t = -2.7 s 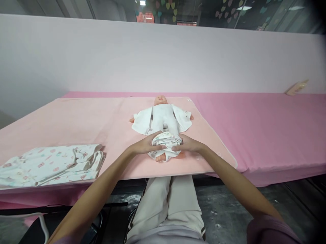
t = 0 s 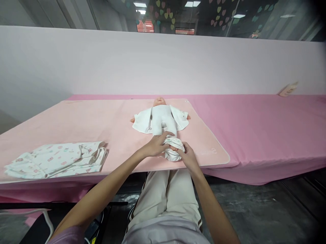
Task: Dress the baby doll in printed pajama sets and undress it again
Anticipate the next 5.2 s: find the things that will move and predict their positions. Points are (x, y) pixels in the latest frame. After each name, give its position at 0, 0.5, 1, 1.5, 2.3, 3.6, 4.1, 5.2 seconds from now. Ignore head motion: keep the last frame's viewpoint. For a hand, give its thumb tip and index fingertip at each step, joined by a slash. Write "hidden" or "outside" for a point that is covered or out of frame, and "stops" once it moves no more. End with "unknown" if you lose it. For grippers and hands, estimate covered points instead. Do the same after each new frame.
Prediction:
white printed pajama pants: (174, 148) (172, 143) (171, 142) (171, 143) (165, 143) (165, 138) (163, 136) (162, 130)
left hand: (168, 145)/(174, 137) (169, 141)/(170, 136) (172, 142)/(171, 137) (167, 142)/(173, 136) (162, 138)/(161, 137) (155, 126)/(153, 130) (150, 120)/(149, 127) (151, 109)/(155, 116)
right hand: (176, 149)/(177, 144) (177, 140)/(174, 135) (175, 136)/(172, 135) (176, 139)/(175, 136) (167, 133)/(171, 136) (168, 126)/(174, 128) (173, 119)/(171, 123) (169, 107)/(169, 113)

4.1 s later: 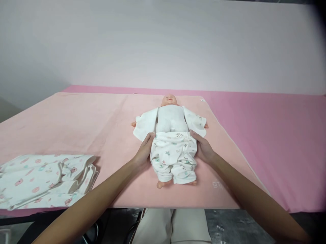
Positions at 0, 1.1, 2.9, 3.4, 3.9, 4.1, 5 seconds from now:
white printed pajama pants: (174, 156) (173, 144) (172, 141) (172, 141) (170, 140) stops
left hand: (157, 132)/(155, 140) (159, 114)/(163, 122) (166, 106)/(162, 112) (160, 111)/(162, 117) (161, 108)/(160, 115) (167, 104)/(163, 109) (157, 108)/(158, 114)
right hand: (190, 132)/(186, 136) (185, 113)/(182, 120) (177, 108)/(182, 111) (182, 109)/(180, 116) unknown

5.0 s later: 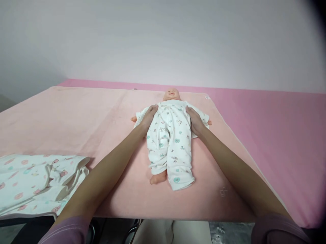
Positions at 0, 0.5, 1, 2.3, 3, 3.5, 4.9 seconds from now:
left hand: (158, 104)/(159, 111) (168, 101)/(166, 103) (163, 117)/(162, 114) (164, 187)/(157, 178) (148, 187)/(146, 179) (176, 202)/(172, 186) (163, 199)/(168, 192)
right hand: (186, 105)/(185, 111) (178, 101)/(181, 105) (178, 125)/(176, 123) (173, 185)/(173, 183) (172, 186)/(170, 182) (198, 192)/(200, 181) (204, 201)/(207, 212)

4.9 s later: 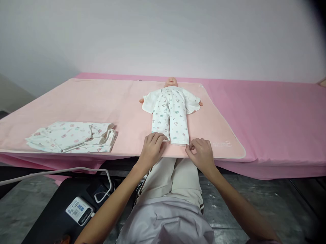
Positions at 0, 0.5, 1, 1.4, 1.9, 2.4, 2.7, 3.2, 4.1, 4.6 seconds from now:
left hand: (164, 143)/(167, 140) (161, 139)/(165, 139) (162, 99)/(162, 97) (168, 91)/(164, 93) (167, 92)/(159, 95) (163, 97)/(159, 98) (158, 103)/(163, 104) (161, 98)/(164, 100) (160, 99)/(161, 97) (163, 98)/(163, 93)
right hand: (190, 146)/(192, 150) (181, 140)/(178, 139) (178, 101)/(178, 98) (174, 92)/(177, 93) (176, 90)/(179, 92) (182, 95)/(184, 97) (183, 104)/(182, 102) (184, 100)/(182, 99) (182, 100)/(181, 98) (181, 97)/(181, 94)

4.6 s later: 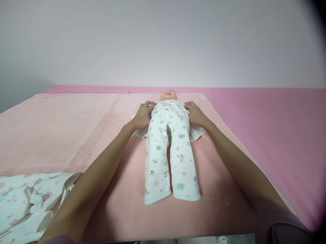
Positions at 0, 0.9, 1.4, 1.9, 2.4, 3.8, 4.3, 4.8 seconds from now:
baby doll: (169, 119) (169, 119) (169, 120) (169, 121) (170, 122) (172, 123) stops
white printed pajama pants: (170, 144) (169, 144) (170, 144) (170, 145) (170, 146) (174, 150) (174, 158) (175, 158)
left hand: (158, 120)/(159, 113) (158, 116)/(160, 110) (159, 117)/(159, 110) (157, 114)/(158, 110) (149, 141)/(154, 136) (160, 148)/(159, 150) (159, 146)/(162, 144) (157, 150)/(155, 152)
right hand: (183, 116)/(183, 113) (184, 112)/(180, 109) (183, 112)/(180, 108) (185, 111)/(182, 110) (193, 144)/(190, 142) (190, 150)/(192, 151) (190, 151)/(181, 147) (190, 153)/(188, 155)

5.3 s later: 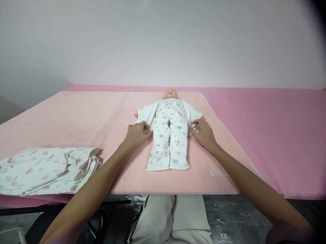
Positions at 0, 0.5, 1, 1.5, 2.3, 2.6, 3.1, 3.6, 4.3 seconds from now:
left hand: (153, 132)/(149, 132) (139, 124)/(135, 127) (145, 106)/(145, 110) (152, 130)/(151, 123) (150, 133)/(149, 125) (151, 131)/(152, 125) (165, 123)/(165, 124) (165, 122)/(165, 123) (171, 114)/(168, 116)
right hand: (191, 130)/(191, 128) (197, 119)/(200, 124) (177, 113)/(181, 111) (186, 128)/(188, 124) (190, 136)/(199, 140) (184, 135)/(185, 132) (172, 126)/(176, 126) (172, 125)/(174, 123) (174, 112)/(174, 115)

